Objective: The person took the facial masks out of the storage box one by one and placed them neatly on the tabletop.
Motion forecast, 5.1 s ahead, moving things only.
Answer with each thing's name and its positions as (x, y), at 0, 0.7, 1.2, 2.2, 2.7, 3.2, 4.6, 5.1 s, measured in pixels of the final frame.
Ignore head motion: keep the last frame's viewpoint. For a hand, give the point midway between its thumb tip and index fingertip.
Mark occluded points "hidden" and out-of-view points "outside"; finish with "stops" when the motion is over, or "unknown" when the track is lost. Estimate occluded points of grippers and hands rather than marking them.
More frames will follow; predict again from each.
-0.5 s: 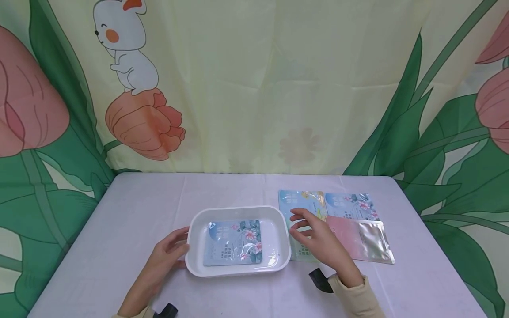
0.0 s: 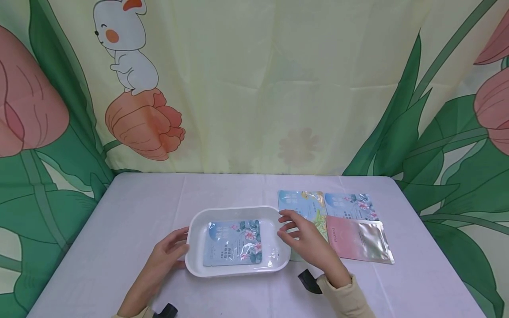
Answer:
right hand: (280, 225) (265, 231) (257, 233) (253, 237) (249, 237) (248, 236) (249, 233) (259, 228)

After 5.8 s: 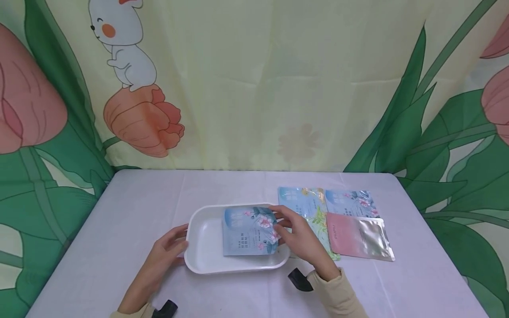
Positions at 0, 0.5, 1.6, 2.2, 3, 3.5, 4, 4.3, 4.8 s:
blue floral facial mask packet: (250, 231) (266, 228) (302, 230) (323, 235) (333, 247) (326, 261) (322, 271) (319, 273) (318, 274)
right hand: (273, 220) (291, 217) (329, 217) (351, 223) (362, 236) (352, 248) (345, 257) (340, 261) (341, 262)

